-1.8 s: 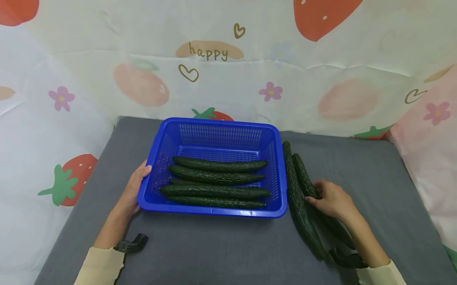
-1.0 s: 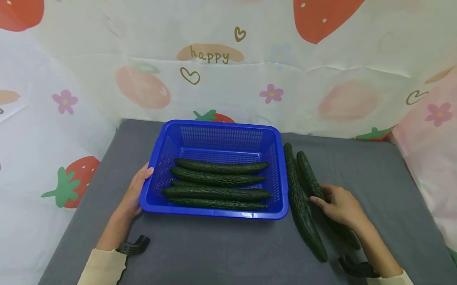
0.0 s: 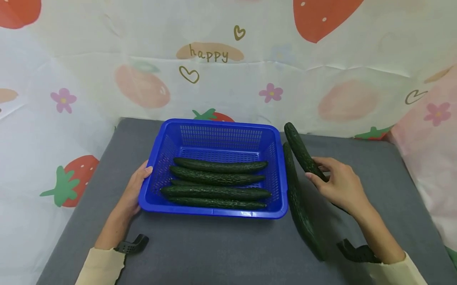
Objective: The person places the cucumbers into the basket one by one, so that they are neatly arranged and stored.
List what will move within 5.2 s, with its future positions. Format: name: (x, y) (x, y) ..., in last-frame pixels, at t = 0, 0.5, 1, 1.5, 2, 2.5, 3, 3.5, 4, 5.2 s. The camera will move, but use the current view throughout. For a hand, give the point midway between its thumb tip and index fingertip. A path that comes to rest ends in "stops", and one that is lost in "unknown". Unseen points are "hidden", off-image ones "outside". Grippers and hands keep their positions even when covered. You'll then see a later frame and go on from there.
dark green cucumber: (316, 171) (306, 161) (290, 154) (270, 143) (254, 138) (240, 136) (228, 136) (225, 137) (222, 156) (222, 156)
right hand: (301, 165) (290, 157) (276, 149) (257, 141) (242, 138) (230, 138) (219, 139) (216, 139) (237, 140) (338, 165)

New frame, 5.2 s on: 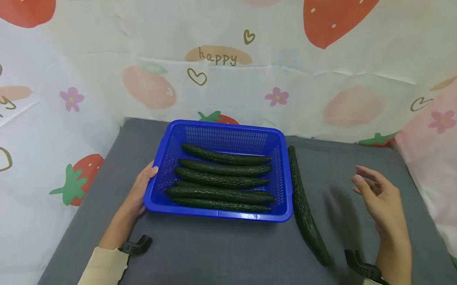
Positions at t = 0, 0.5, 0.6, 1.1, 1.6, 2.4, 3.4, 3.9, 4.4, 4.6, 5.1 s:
right hand: (343, 170) (342, 172) (341, 172) (339, 172) (337, 172) (335, 173) (328, 171) (308, 174) (292, 181) (289, 183) (288, 188)

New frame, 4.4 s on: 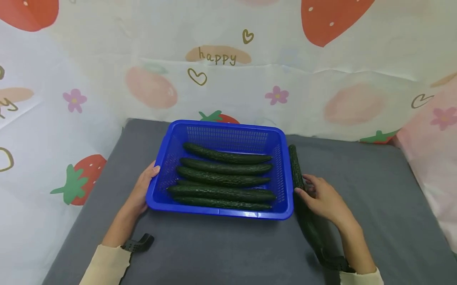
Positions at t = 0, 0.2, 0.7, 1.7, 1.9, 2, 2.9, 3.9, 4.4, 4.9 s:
long dark green cucumber: (302, 207) (302, 206) (300, 202) (307, 205) (309, 206) (310, 206) (323, 190) (303, 163) (273, 154) (253, 153)
right hand: (293, 179) (290, 181) (289, 186) (295, 185) (296, 185) (298, 183) (306, 172) (288, 153) (259, 146) (241, 143)

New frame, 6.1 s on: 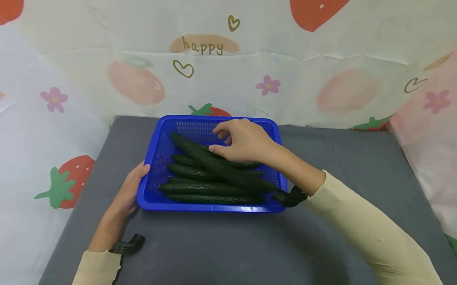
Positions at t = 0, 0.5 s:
right hand: (211, 143) (226, 142)

